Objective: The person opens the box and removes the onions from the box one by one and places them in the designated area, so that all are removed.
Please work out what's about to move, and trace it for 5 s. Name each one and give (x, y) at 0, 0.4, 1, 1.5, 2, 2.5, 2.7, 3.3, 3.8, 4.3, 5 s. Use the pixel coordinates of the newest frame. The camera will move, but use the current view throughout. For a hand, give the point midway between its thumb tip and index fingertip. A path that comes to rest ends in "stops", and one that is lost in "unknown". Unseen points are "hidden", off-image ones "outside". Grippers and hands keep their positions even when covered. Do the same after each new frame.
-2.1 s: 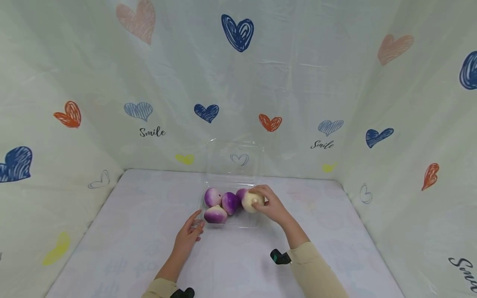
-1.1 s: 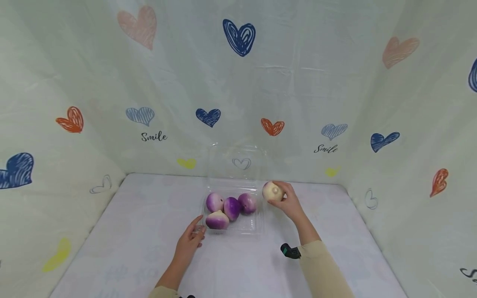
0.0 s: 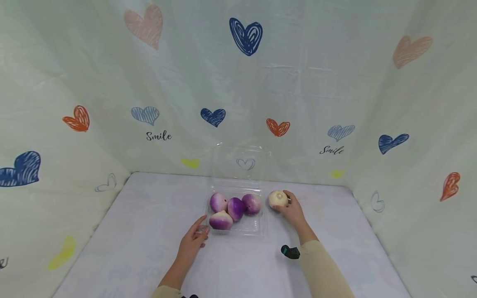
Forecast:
right hand: (276, 200) (276, 200) (276, 201) (276, 201) (277, 195) (259, 197) (250, 202) (230, 217) (222, 222) stops

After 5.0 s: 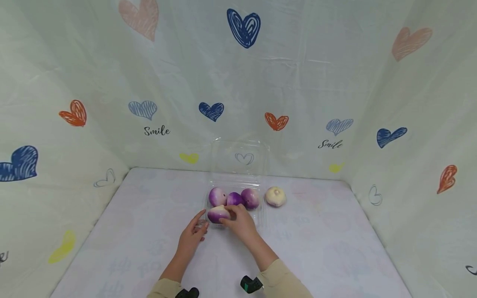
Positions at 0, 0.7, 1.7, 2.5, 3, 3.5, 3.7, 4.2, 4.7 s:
white and purple onion: (218, 214) (219, 214) (219, 213) (239, 205) (261, 198) (282, 192) (289, 191) (297, 191) (299, 196)
right hand: (218, 217) (217, 215) (216, 215) (239, 208) (263, 202) (284, 196) (290, 195) (299, 194) (301, 198)

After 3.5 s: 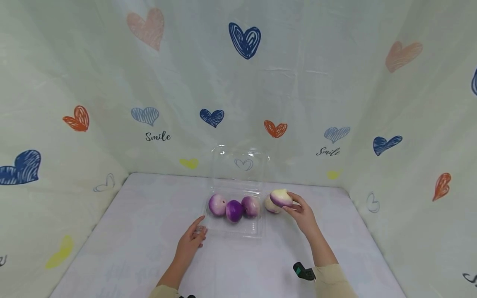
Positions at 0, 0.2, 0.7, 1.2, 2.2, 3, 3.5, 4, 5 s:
white and purple onion: (281, 198) (287, 197) (296, 197) (298, 202) (296, 204) stops
right hand: (283, 202) (289, 201) (298, 200) (299, 204) (297, 207) (295, 211) (295, 211) (297, 210) (275, 207)

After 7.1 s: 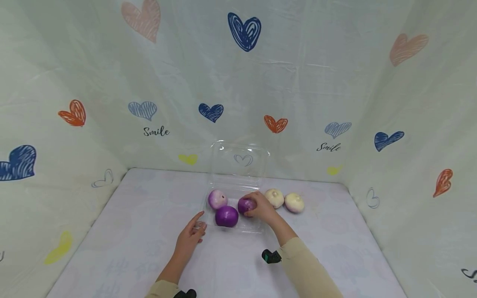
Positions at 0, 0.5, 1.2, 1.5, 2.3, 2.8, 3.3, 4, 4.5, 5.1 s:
white and purple onion: (247, 205) (246, 206) (253, 198) (261, 196) (282, 198) (295, 200) (306, 205) (318, 209) stops
right hand: (240, 209) (241, 210) (249, 199) (256, 197) (276, 197) (292, 201) (306, 208) (316, 208) stops

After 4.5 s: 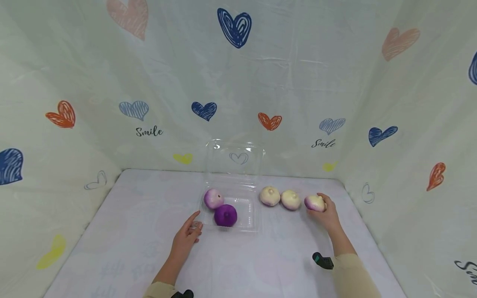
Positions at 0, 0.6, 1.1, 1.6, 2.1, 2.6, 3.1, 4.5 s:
right hand: (313, 204) (314, 204) (314, 201) (312, 203) (311, 202) (310, 200) (310, 201) (287, 200)

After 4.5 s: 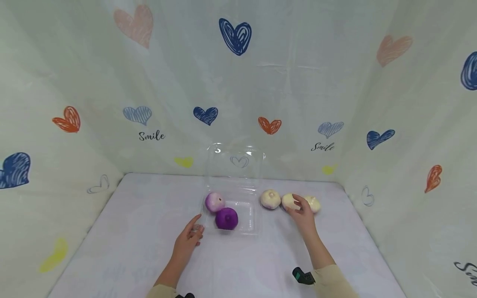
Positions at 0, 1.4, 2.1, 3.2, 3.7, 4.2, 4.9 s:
deep purple and white onion: (227, 219) (227, 219) (226, 219) (225, 218) (231, 212) (243, 207) (260, 203)
right hand: (287, 203) (238, 214) (220, 221) (215, 222) (221, 216) (232, 212) (252, 206)

